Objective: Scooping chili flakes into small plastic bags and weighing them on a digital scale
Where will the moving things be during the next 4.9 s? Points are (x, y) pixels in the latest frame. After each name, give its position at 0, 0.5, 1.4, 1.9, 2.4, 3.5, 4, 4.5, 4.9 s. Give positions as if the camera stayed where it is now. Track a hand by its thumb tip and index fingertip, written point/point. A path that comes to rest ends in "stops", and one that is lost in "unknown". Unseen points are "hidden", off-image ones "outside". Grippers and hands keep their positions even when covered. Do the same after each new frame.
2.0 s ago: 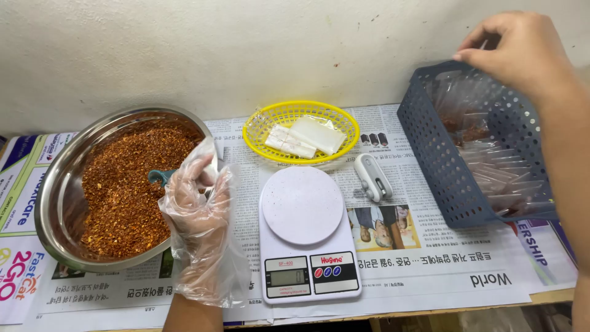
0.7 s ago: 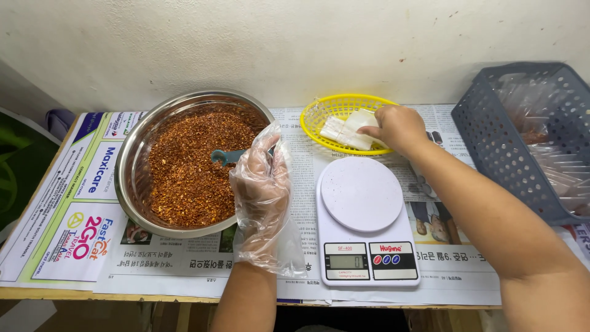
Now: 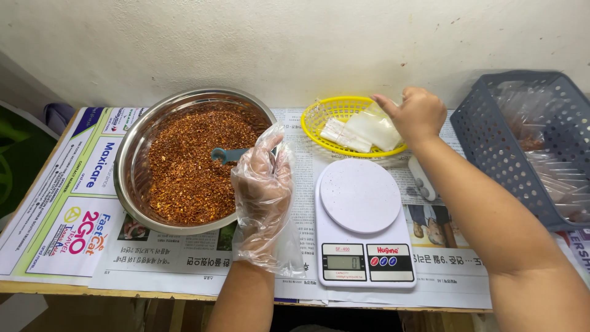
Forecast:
blue measuring spoon: (233, 155) (233, 155) (233, 155) (233, 155) (233, 155) (222, 143) (219, 144) (210, 130) (210, 163)
small clear plastic bag: (376, 124) (361, 128) (278, 166) (241, 167) (176, 145) (142, 137) (139, 136) (132, 137) (137, 135)
left hand: (285, 154)/(279, 128) (287, 151)/(280, 134) (284, 170)/(281, 160) (266, 163)/(264, 165) (189, 134)/(193, 138) (145, 142)/(143, 143) (143, 143)/(139, 146) (138, 141)/(135, 144) (137, 145)/(135, 147)
right hand: (376, 94)/(406, 112) (363, 99)/(377, 110) (300, 157)/(307, 161) (254, 165)/(255, 156) (206, 128)/(209, 137) (249, 130)/(243, 135) (239, 134)/(238, 133) (222, 120)/(223, 126) (234, 145)/(232, 152)

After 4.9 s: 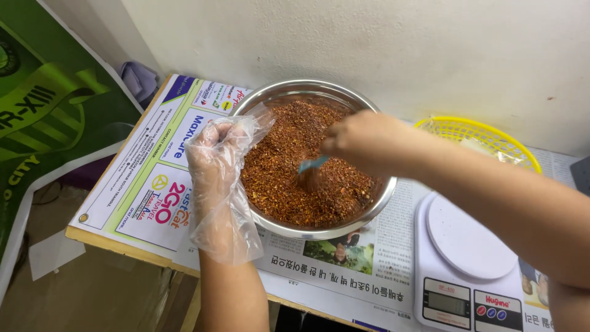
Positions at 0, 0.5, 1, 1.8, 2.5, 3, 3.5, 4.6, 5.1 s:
blue measuring spoon: (314, 163) (288, 150) (338, 150) (311, 169) (323, 143) (347, 112) (341, 125) (311, 140) (324, 139)
small clear plastic bag: (257, 122) (257, 123) (260, 125) (266, 124) (277, 131) (291, 138) (294, 135) (299, 156) (259, 125)
left hand: (244, 129)/(240, 131) (246, 127)/(244, 129) (247, 128)/(244, 129) (255, 128)/(250, 134) (262, 132)/(258, 138) (279, 139)/(280, 147) (281, 140)/(287, 141) (313, 176)/(317, 155) (278, 135)/(275, 121)
right hand: (345, 150)/(336, 156) (313, 140)/(310, 140) (346, 143)/(345, 146) (338, 160)/(330, 158) (337, 132)/(335, 132) (371, 106)/(362, 106) (362, 118)/(354, 119) (320, 134)/(333, 136) (339, 128)/(341, 131)

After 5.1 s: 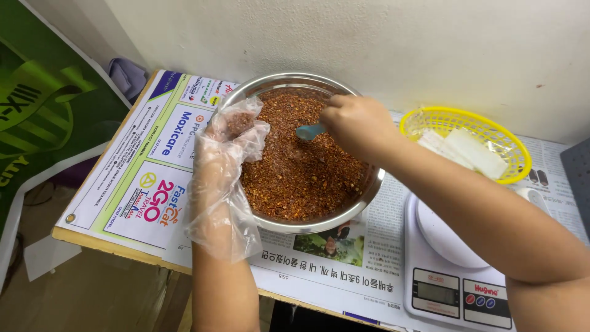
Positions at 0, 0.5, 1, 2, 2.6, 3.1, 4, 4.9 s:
blue measuring spoon: (312, 131) (315, 132) (322, 98) (326, 150) (303, 146) stops
small clear plastic bag: (243, 118) (253, 118) (280, 139) (284, 134) (380, 149) (494, 164) (455, 217) (455, 217)
left hand: (263, 128)/(260, 114) (276, 140)/(273, 125) (293, 163)/(298, 146) (305, 151)/(309, 139) (392, 172)/(386, 143) (387, 163)/(385, 160) (301, 147)/(284, 127) (306, 161)/(286, 109)
right hand: (327, 120)/(329, 122) (333, 126)/(332, 123) (342, 91)/(336, 91) (327, 136)/(316, 120) (407, 128)/(413, 131) (523, 149)/(533, 149) (494, 201)/(519, 177) (509, 193)/(525, 185)

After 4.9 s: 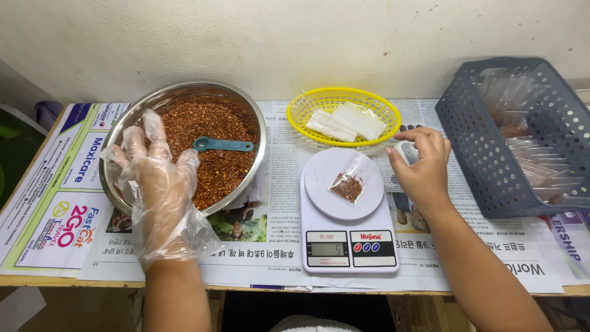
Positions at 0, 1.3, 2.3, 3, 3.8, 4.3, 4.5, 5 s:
small clear plastic bag: (350, 181) (373, 142) (490, 109) (488, 104) hidden hidden hidden hidden
small clear plastic bag: hidden hidden hidden hidden hidden (346, 117) (350, 117) (273, 97)
left hand: (192, 155)/(151, 112) (376, 154)/(370, 149) (282, 131)/(281, 117) (280, 130)/(276, 115) (258, 124)/(239, 98) (196, 148)/(157, 111) (181, 155)/(140, 118) (255, 133)/(246, 122)
right hand: (388, 149)/(397, 138) (384, 150)/(390, 112) (496, 112)/(495, 106) (506, 102)/(509, 98) (474, 75)/(481, 63) (363, 126)/(366, 132) (356, 124)/(353, 122) (283, 117)/(291, 77)

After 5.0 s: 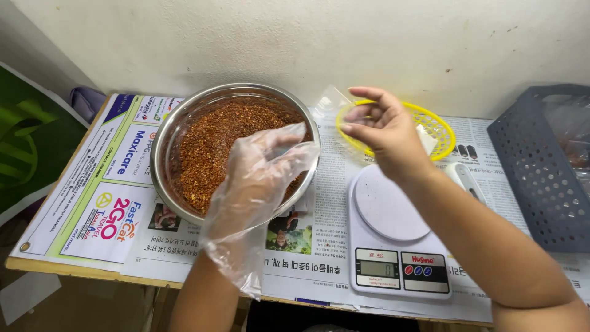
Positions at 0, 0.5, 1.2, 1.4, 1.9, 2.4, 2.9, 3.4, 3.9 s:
blue measuring spoon: (262, 149) (262, 149) (262, 149) (262, 149) (262, 149) (266, 150) (269, 150) (266, 132) (259, 161)
small clear plastic bag: (334, 109) (294, 151) (254, 174) (239, 166) (213, 155) (208, 154) (192, 152) stops
left hand: (318, 146)/(309, 133) (294, 154)/(291, 148) (237, 152)/(219, 137) (238, 167)/(215, 142) (204, 152)/(192, 136) (185, 158)/(174, 145) (174, 156)/(161, 145) (170, 157)/(158, 148) (169, 158)/(155, 148)
right hand: (343, 130)/(354, 89) (295, 134)/(294, 120) (271, 155)/(271, 145) (248, 146)/(259, 155) (224, 133)/(240, 145) (222, 139)/(232, 151) (283, 151)/(287, 144) (285, 126)/(273, 122) (279, 154)/(266, 151)

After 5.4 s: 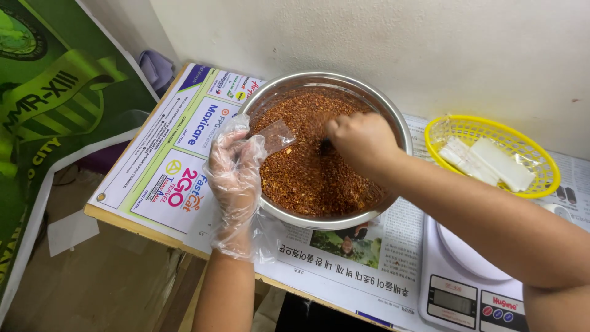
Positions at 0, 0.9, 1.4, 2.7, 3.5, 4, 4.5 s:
blue measuring spoon: (326, 146) (290, 158) (291, 184) (338, 124) (351, 113) (344, 115) (351, 135)
small clear plastic bag: (275, 137) (269, 133) (267, 134) (282, 124) (310, 123) (318, 127) (332, 135)
left hand: (257, 143)/(241, 131) (248, 138)/(235, 129) (243, 137)/(230, 129) (269, 124)/(259, 113) (293, 123)/(287, 116) (319, 136)/(309, 115) (342, 164)/(346, 147)
right hand: (344, 131)/(343, 133) (307, 151)/(301, 152) (311, 176)/(305, 176) (355, 119)/(354, 122) (372, 112)/(366, 114) (363, 104)/(357, 100) (362, 117)/(370, 127)

